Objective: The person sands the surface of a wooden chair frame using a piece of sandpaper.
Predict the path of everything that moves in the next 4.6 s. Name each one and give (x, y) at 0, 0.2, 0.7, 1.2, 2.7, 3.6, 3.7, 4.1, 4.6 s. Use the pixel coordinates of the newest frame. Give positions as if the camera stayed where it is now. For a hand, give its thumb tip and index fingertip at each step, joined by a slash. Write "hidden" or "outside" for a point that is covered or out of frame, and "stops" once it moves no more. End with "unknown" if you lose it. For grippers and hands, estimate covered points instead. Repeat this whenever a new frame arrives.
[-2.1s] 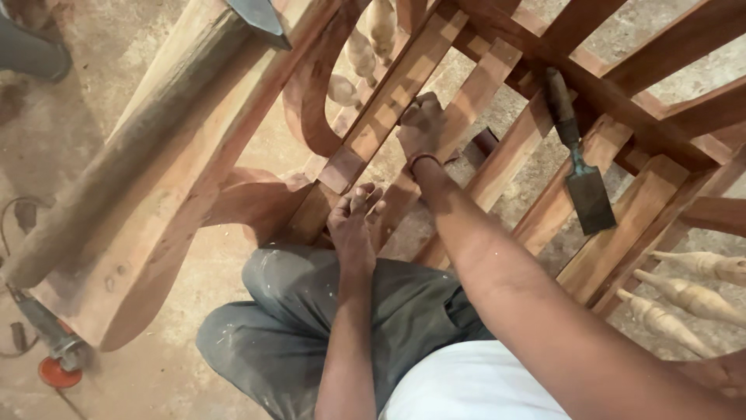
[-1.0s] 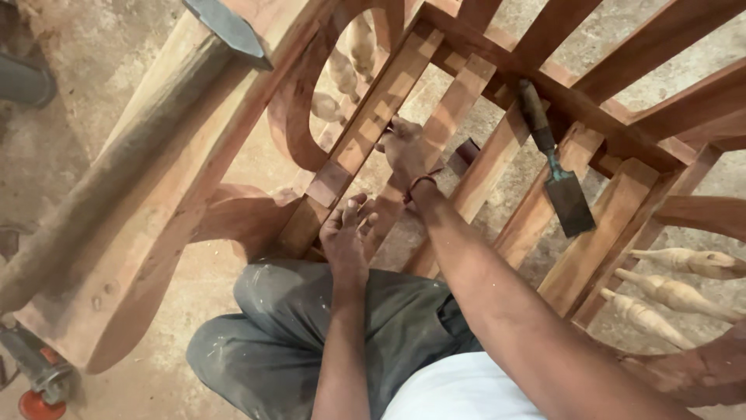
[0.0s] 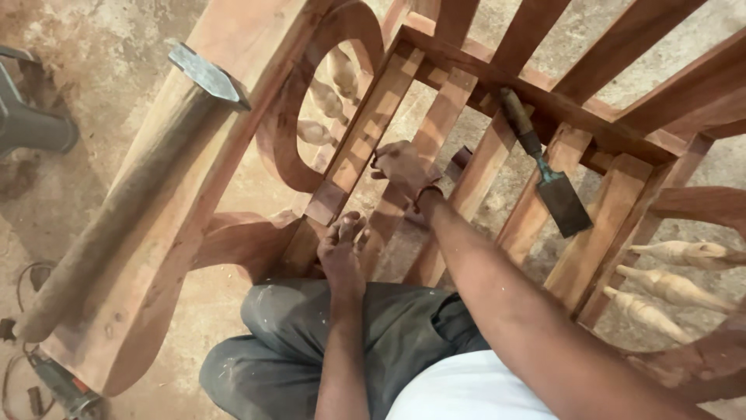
small piece of sandpaper: (375, 157) (385, 147) (386, 146) (393, 134) (371, 212) (397, 129) (396, 130) stops
left hand: (346, 220)/(354, 216) (346, 219)/(353, 214) (349, 221)/(356, 216) (345, 218)/(351, 213) (363, 214)/(367, 216) (359, 216)/(364, 219) (359, 215)/(364, 218) (357, 214)/(362, 217) (352, 216)/(357, 218)
right hand: (382, 157)/(380, 151) (386, 154)/(389, 136) (383, 154)/(388, 135) (386, 131)/(389, 107) (377, 209)/(376, 214) (398, 126)/(398, 130) (401, 126)/(398, 131) (403, 126)/(400, 129) (399, 132)/(395, 125)

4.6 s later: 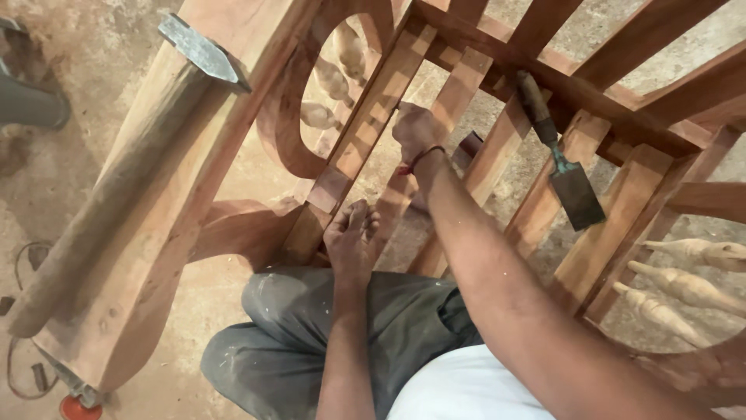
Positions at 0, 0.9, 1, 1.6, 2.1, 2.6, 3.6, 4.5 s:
small piece of sandpaper: (399, 107) (396, 110) (398, 106) (393, 121) (391, 122) (388, 125) (374, 203) (380, 202)
right hand: (407, 113)/(403, 105) (400, 125)/(394, 102) (401, 120)/(398, 101) (400, 123)/(403, 108) (391, 136)/(397, 107) (390, 130)/(389, 117) (381, 203)/(382, 198) (381, 206)/(382, 204)

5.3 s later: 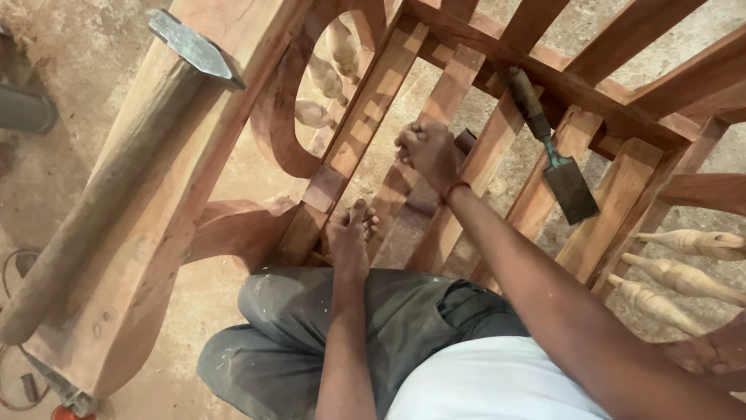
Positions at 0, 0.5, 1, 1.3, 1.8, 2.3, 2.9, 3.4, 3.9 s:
small piece of sandpaper: (403, 139) (393, 115) (384, 123) (379, 129) (383, 122) (378, 129) (380, 132) (383, 123) (381, 124)
right hand: (405, 127)/(401, 132) (390, 115)/(390, 119) (390, 116)/(387, 121) (377, 131)/(374, 128) (379, 130)/(374, 121) (367, 140)/(380, 126) (376, 140)/(387, 127) (381, 140)/(381, 117) (377, 140)/(380, 123)

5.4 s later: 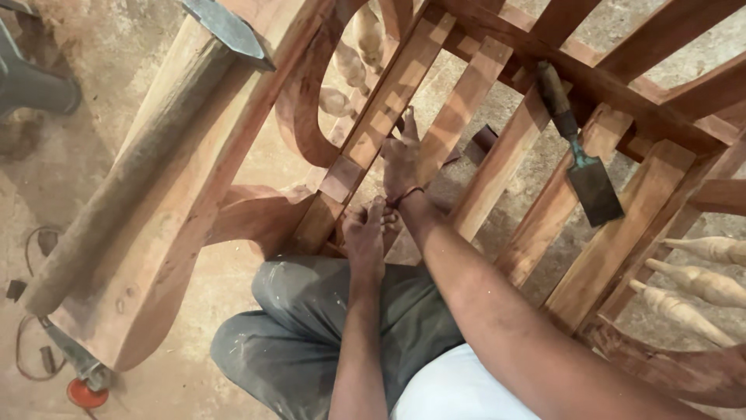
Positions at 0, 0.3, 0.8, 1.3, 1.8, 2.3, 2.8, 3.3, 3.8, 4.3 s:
right hand: (386, 143)/(411, 113) (390, 149)/(381, 143) (388, 144)/(406, 101) (411, 123)/(430, 94) (399, 139)/(409, 106) (409, 116)/(407, 99) (401, 133)/(399, 123) (407, 118)/(400, 110) (411, 125)/(406, 113) (406, 131)/(403, 114)

